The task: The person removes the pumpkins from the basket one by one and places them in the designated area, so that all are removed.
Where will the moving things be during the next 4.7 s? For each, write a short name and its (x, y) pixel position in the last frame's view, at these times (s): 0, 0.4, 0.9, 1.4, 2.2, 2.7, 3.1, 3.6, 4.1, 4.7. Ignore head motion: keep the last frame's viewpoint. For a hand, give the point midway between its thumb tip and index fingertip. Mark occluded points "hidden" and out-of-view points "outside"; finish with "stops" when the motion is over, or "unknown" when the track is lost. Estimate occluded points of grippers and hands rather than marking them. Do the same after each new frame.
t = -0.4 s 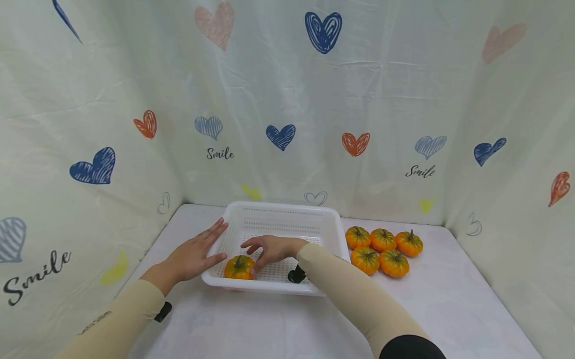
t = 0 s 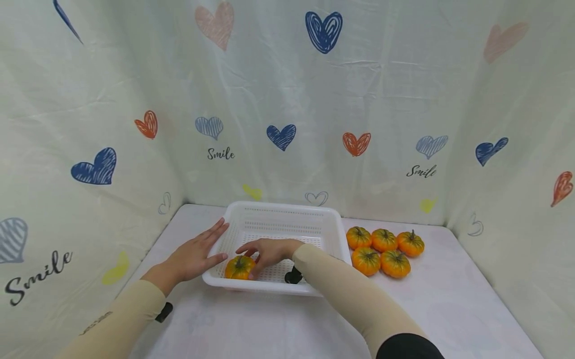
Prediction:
small orange pumpkin: (240, 268) (240, 268) (241, 269) (243, 265) (253, 247) (265, 236) (276, 233) (296, 223) (323, 218) (363, 224)
right hand: (238, 269) (238, 271) (237, 271) (238, 267) (248, 248) (260, 237) (272, 233) (294, 223) (321, 217) (363, 225)

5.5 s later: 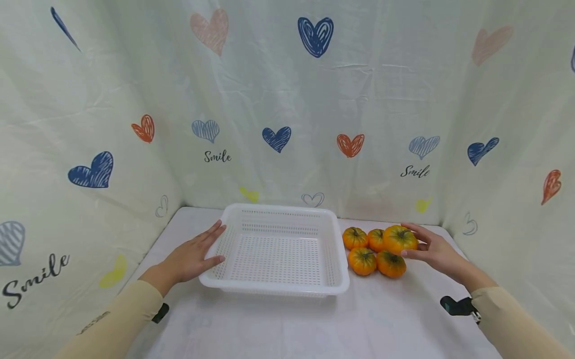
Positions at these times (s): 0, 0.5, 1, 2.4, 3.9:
small orange pumpkin: (400, 240) (416, 247) (425, 256) (420, 266) (419, 266)
right hand: (402, 240) (418, 246) (427, 257) (423, 266) (423, 268)

